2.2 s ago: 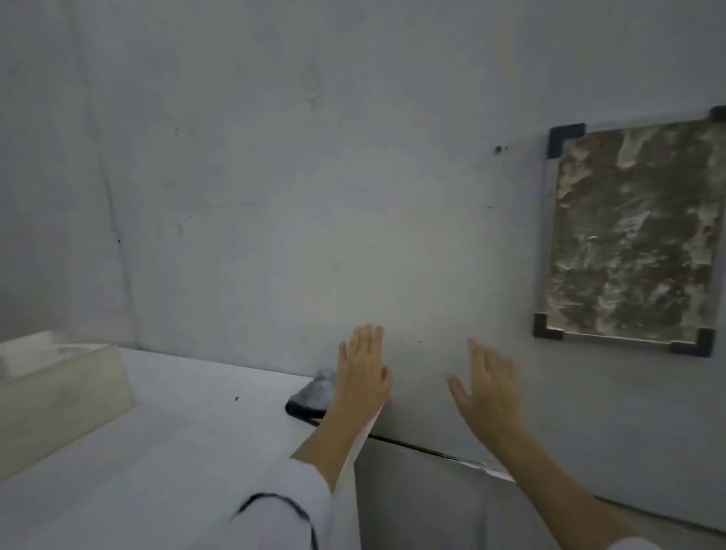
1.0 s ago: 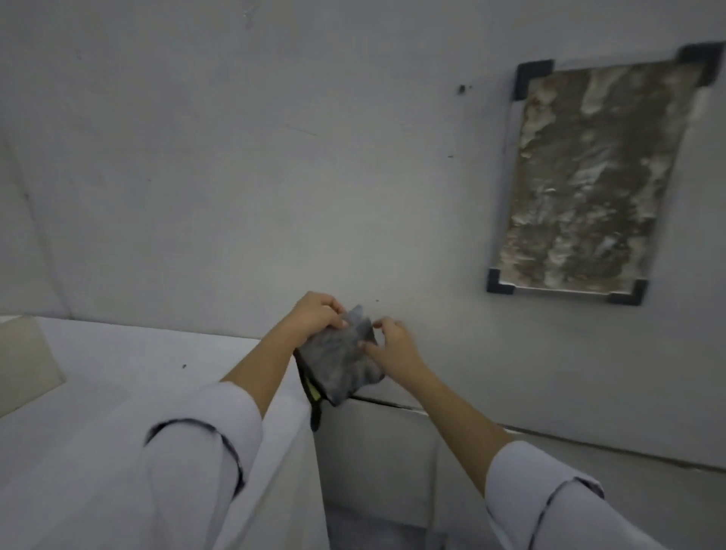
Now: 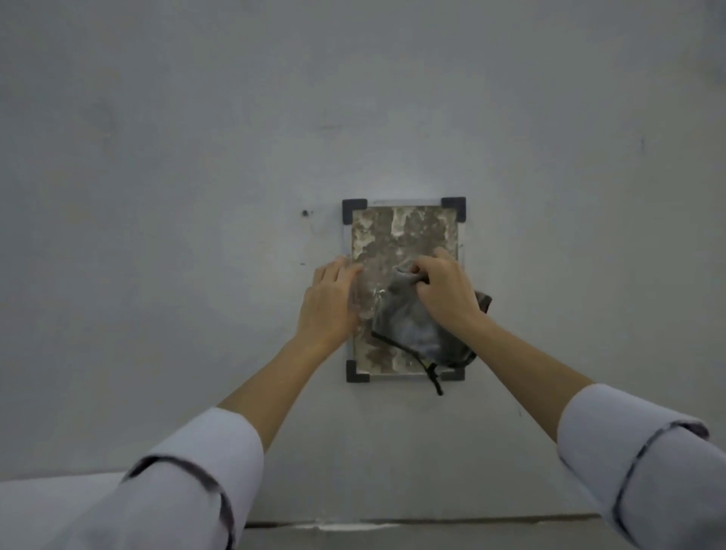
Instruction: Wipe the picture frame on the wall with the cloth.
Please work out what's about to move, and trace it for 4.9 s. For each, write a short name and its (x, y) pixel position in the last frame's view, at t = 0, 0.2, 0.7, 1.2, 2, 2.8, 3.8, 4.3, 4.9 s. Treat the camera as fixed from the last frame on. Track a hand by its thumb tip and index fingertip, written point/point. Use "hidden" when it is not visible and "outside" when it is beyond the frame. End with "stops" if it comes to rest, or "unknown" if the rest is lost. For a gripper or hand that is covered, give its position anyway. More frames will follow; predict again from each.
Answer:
gray cloth with black trim: (422, 324) (430, 271) (434, 264) (467, 231) (469, 295) (478, 243) (437, 281) (412, 252) (414, 304)
left hand: (352, 305)/(355, 268) (366, 297)/(368, 246) (366, 291)/(369, 235) (366, 309)/(372, 244) (380, 320)/(373, 245) (381, 323)/(372, 245) (369, 311)/(358, 242) (380, 318)/(338, 249) (370, 308)/(338, 248)
right hand: (424, 280)/(419, 282) (436, 231)/(425, 229) (396, 272)/(414, 240) (443, 218)/(429, 208) (448, 304)/(429, 281) (451, 236)/(441, 220) (417, 293)/(395, 263) (390, 257)/(374, 223) (384, 321)/(363, 295)

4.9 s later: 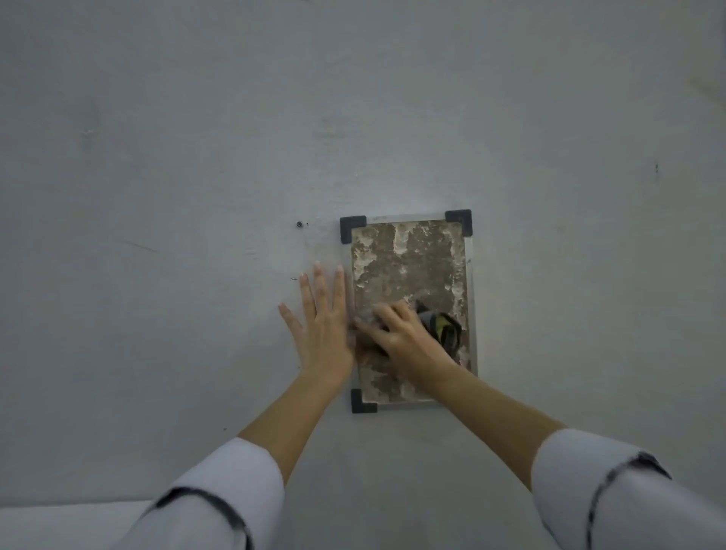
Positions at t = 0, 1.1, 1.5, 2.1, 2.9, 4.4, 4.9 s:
gray cloth with black trim: (415, 331) (418, 380) (430, 363) (457, 342) (484, 403) (471, 307) (438, 304)
left hand: (366, 330)/(333, 265) (361, 371)/(351, 284) (380, 362)/(352, 285) (381, 383)/(383, 304) (381, 383)/(386, 306) (381, 381)/(381, 296) (379, 374)/(373, 294)
right hand: (380, 346)/(359, 316) (392, 394)/(364, 372) (407, 366)/(384, 338) (431, 342)/(412, 316) (467, 404)/(445, 384) (458, 308)/(440, 273) (418, 316)/(406, 285)

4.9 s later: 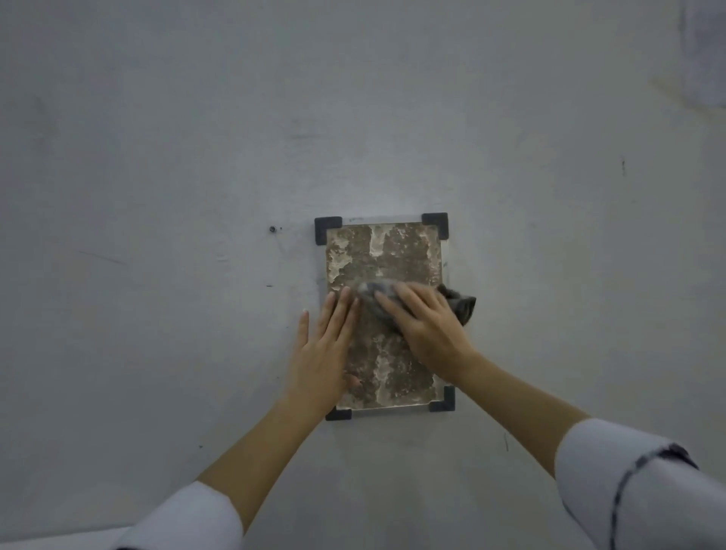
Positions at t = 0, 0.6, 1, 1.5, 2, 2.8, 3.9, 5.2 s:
gray cloth with black trim: (417, 305) (431, 343) (427, 294) (442, 301) (452, 354) (417, 400) (379, 411) (415, 413)
left hand: (361, 379)/(351, 297) (348, 372)/(348, 296) (356, 373)/(350, 297) (352, 367)/(350, 297) (349, 375)/(349, 298) (341, 386)/(341, 310) (320, 407)/(314, 325) (359, 405)/(312, 335)
right hand: (398, 318)/(384, 287) (419, 360)/(393, 327) (421, 292)/(400, 265) (442, 303)/(422, 279) (450, 356)/(430, 330) (403, 413)/(373, 393) (372, 423)/(342, 404) (402, 417)/(376, 405)

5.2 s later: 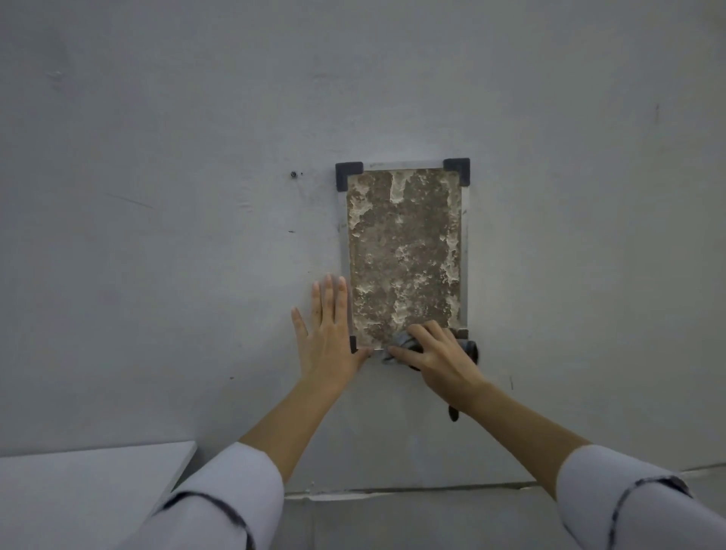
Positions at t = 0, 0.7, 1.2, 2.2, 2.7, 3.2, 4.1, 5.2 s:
gray cloth with black trim: (429, 353) (470, 339) (479, 322) (468, 261) (461, 227) (469, 210) (420, 200) (387, 226)
left hand: (376, 345)/(333, 279) (390, 347)/(402, 280) (378, 349)/(397, 285) (397, 313)/(394, 248) (393, 298)/(384, 218) (393, 298)/(383, 218) (393, 294)/(383, 216) (351, 305)/(343, 269)
right hand: (416, 356)/(393, 345) (467, 342)/(445, 324) (475, 328)/(454, 308) (461, 261)/(448, 247) (460, 228)/(446, 206) (469, 213)/(462, 186) (398, 185)/(392, 162) (369, 224)/(348, 215)

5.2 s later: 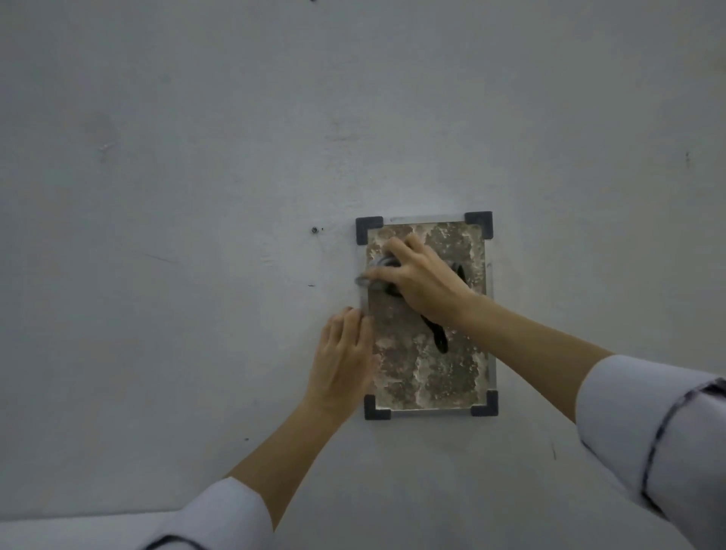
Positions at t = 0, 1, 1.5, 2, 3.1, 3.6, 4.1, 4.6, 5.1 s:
gray cloth with black trim: (408, 279) (429, 375) (418, 394) (418, 397) (427, 405) (443, 395) (449, 409) (473, 411) (496, 414)
left hand: (371, 361)/(363, 323) (365, 361)/(368, 278) (365, 361)/(367, 278) (365, 359)/(367, 279) (380, 364)/(367, 281) (374, 360)/(367, 282) (373, 364)/(367, 283) (405, 368)/(412, 293) (418, 378)/(410, 295)
right hand: (390, 277)/(368, 269) (405, 392)/(379, 373) (401, 401)/(377, 384) (408, 399)/(382, 384) (412, 414)/(391, 406) (419, 394)/(402, 391) (434, 414)/(407, 401) (460, 416)/(435, 408) (489, 416)/(456, 403)

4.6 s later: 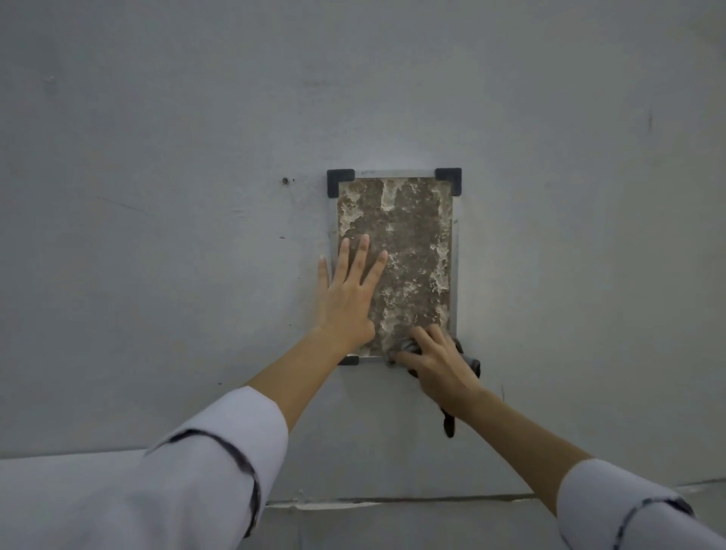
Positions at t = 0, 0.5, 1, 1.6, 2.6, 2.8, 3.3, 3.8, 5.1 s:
gray cloth with black trim: (433, 358) (454, 361) (462, 363) (441, 302) (411, 244) (402, 246) (396, 230) (397, 242) (460, 195)
left hand: (373, 319)/(381, 247) (385, 328)/(379, 249) (386, 328)/(379, 250) (382, 322)/(380, 250) (352, 323)/(338, 246) (356, 330)/(333, 242) (357, 328)/(339, 242) (354, 276)/(339, 204) (364, 269)/(345, 180)
right hand: (421, 363)/(399, 355) (448, 362)/(418, 351) (462, 378)/(435, 357) (431, 307)/(414, 276) (410, 240)/(390, 221) (387, 240)/(372, 220) (385, 225)/(373, 210) (379, 244)/(363, 224) (454, 191)/(439, 166)

